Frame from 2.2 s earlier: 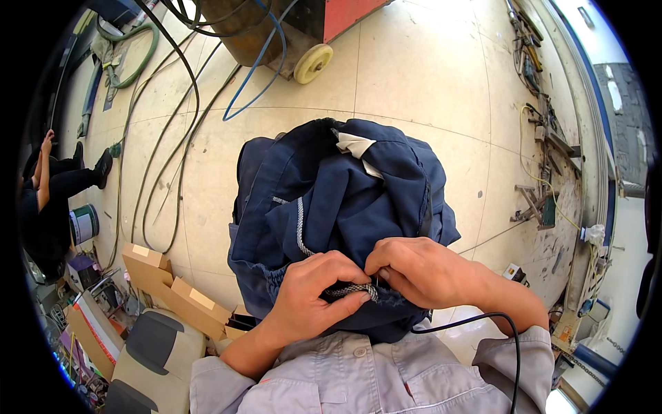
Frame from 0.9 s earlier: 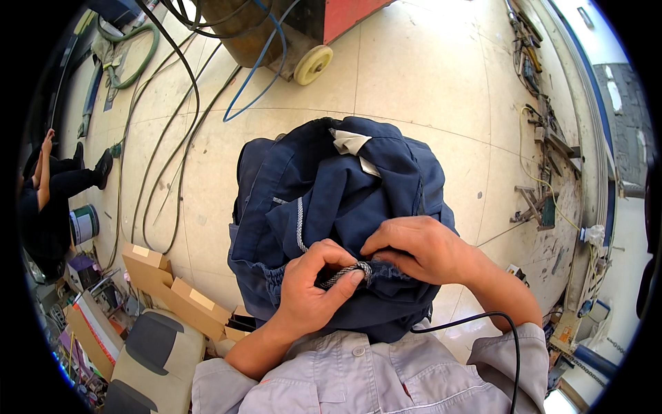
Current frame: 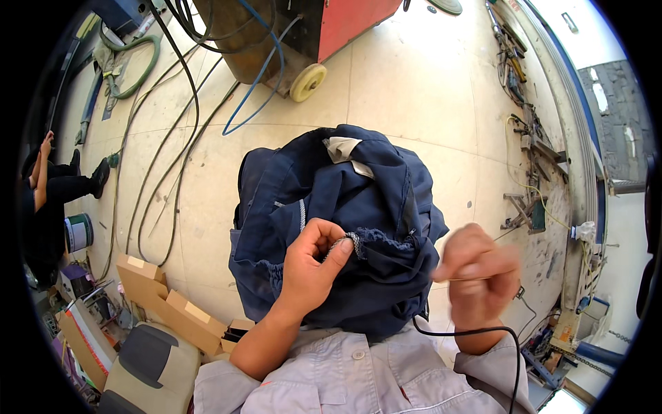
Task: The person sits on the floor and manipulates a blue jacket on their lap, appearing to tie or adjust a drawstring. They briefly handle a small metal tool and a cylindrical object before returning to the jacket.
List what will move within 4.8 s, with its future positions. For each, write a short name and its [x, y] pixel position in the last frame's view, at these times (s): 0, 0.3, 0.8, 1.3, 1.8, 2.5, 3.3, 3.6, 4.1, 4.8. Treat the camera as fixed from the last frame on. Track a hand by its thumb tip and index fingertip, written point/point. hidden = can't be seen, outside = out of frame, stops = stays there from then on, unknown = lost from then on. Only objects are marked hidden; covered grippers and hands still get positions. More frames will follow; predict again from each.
navy blue jacket with drawstring: [337, 219] [339, 222] [346, 225] [351, 222] [348, 220] [337, 213] [332, 215] [333, 216] [330, 219] [334, 211]
sewing needle with dark thread: [460, 279] [470, 304] [379, 270] [367, 261] [367, 262] [375, 289] [377, 291] [363, 276] [490, 212] [371, 284]
left hand: [350, 240]/[343, 239] [351, 240]/[343, 239] [359, 254]/[355, 246] [354, 252]/[354, 245] [356, 267]/[352, 258] [358, 281]/[363, 277] [358, 289]/[358, 282] [358, 283]/[356, 282] [359, 285]/[361, 275] [363, 293]/[363, 288]
right hand: [455, 280]/[469, 271] [479, 304]/[479, 293] [387, 278]/[392, 265] [375, 273]/[378, 261] [372, 270]/[377, 261] [375, 287]/[377, 284] [386, 286]/[389, 278] [378, 276]/[379, 263] [514, 222]/[493, 224] [393, 283]/[383, 271]

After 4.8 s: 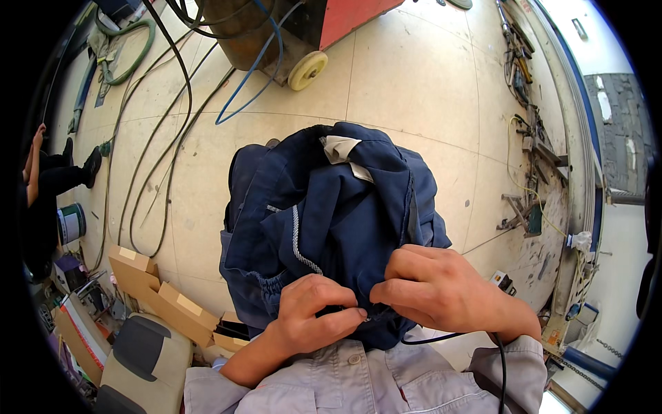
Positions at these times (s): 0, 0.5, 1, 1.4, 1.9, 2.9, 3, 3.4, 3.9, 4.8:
sewing needle with dark thread: [370, 307] [369, 284] [359, 269] hidden hidden hidden hidden hidden hidden [355, 276]
left hand: [361, 312]/[362, 310] [352, 298]/[350, 286] [352, 280]/[350, 268] [351, 275]/[357, 268] [351, 270]/[353, 268] [353, 271]/[356, 267] [353, 272]/[356, 267] [357, 273]/[357, 268] [353, 271]/[352, 265] [347, 271]/[349, 265]
right hand: [393, 306]/[384, 296] [381, 282]/[376, 279] [377, 268]/[365, 266] [372, 265]/[364, 259] [376, 259]/[365, 254] [373, 260]/[365, 257] [373, 259]/[364, 256] [371, 261]/[363, 257] [364, 262]/[362, 254] [376, 293]/[366, 275]

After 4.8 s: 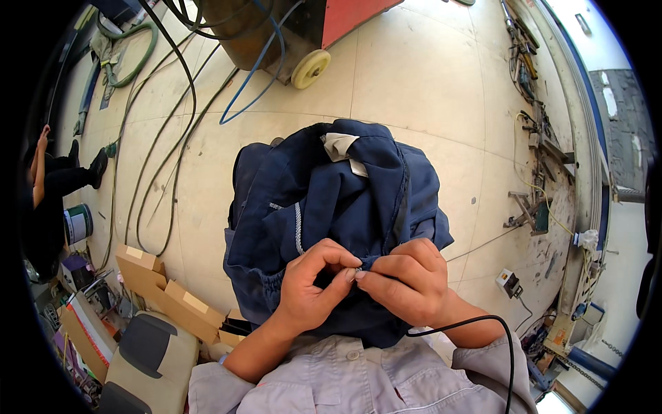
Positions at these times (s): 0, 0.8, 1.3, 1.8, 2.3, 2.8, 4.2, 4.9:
navy blue jacket with drawstring: [335, 223] [337, 231] [344, 238] [353, 241] [356, 247] [352, 245] [351, 226] [353, 229]
sewing needle with dark thread: [357, 274] [412, 348] [382, 248] [407, 220] [423, 226] [420, 209] [372, 218] [411, 290]
left hand: [349, 269]/[352, 264] [340, 262]/[339, 254] [362, 275]/[353, 263] [390, 272]/[385, 262] [398, 274]/[390, 268] [405, 265]/[391, 261] [373, 273]/[359, 269] [365, 288]/[376, 272]
right hand: [378, 292]/[367, 273] [419, 340]/[425, 335] [392, 244]/[396, 245] [410, 223]/[422, 220] [424, 226]/[440, 232] [424, 212]/[437, 210] [372, 222]/[385, 219] [422, 282]/[432, 274]

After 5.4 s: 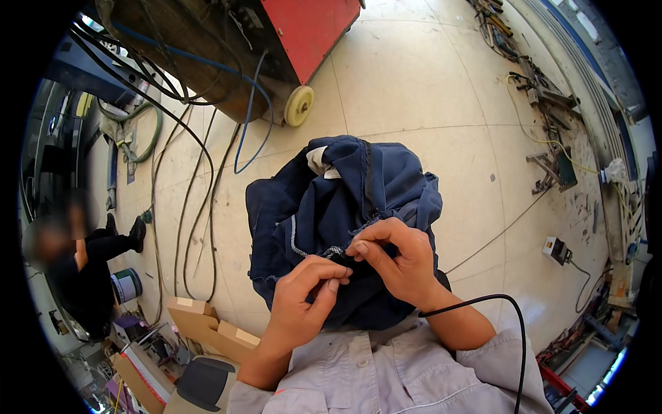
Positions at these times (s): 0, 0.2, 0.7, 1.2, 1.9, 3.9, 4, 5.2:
sewing needle with dark thread: [351, 248] [350, 250] [348, 255] [348, 256] [343, 243] stops
left hand: [341, 281]/[346, 271] [318, 268]/[328, 255] [331, 266]/[341, 253] [341, 262]/[343, 245] [331, 244]/[327, 241] [340, 249]/[336, 244] stops
right hand: [358, 244]/[361, 241] [360, 249]/[363, 243] [365, 262]/[362, 252] [364, 261]/[360, 254] [360, 243]/[364, 233] [355, 244]/[345, 231] [354, 244]/[344, 232] [353, 233]/[355, 228]

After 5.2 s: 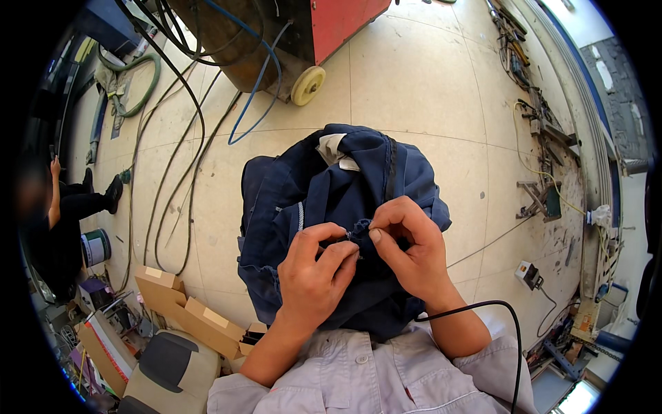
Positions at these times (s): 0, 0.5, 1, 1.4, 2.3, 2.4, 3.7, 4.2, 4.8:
sewing needle with dark thread: [359, 240] [356, 235] [361, 238] [375, 248] hidden hidden [404, 255] [422, 230] [361, 201]
left hand: [349, 252]/[350, 246] [337, 258]/[337, 251] [335, 251]/[334, 245] [335, 256]/[337, 253] [327, 259]/[335, 253] [329, 261]/[336, 252] [346, 254]/[338, 252] [334, 238]/[329, 231] [336, 266]/[339, 260]
right hand: [373, 235]/[378, 231] [381, 220]/[384, 216] [389, 233]/[392, 230] [391, 248]/[395, 244] [383, 261]/[387, 254] [383, 261]/[387, 254] [411, 254]/[417, 251] [433, 226]/[435, 223] [367, 199]/[369, 196]

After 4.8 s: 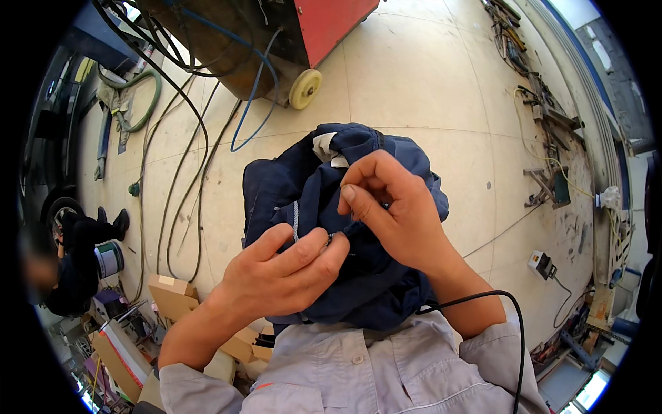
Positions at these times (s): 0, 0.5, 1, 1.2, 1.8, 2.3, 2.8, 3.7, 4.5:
sewing needle with dark thread: [342, 193] [350, 231] [320, 211] [332, 219] [343, 246] [342, 241] [351, 248] [342, 249] [351, 238]
left hand: [324, 258]/[327, 252] [339, 282]/[335, 272] [329, 280]/[324, 270] [327, 282]/[326, 267] [331, 255]/[339, 243] [338, 250]/[338, 240] [345, 260]/[349, 254] [345, 264]/[349, 255] [324, 271]/[327, 270]
right hand: [348, 190]/[350, 187] [357, 231]/[361, 223] [326, 216]/[332, 203] [335, 222]/[340, 211] [363, 257]/[353, 244] [360, 256]/[352, 238] [360, 244]/[350, 228] [348, 248]/[353, 243] [367, 226]/[366, 224]

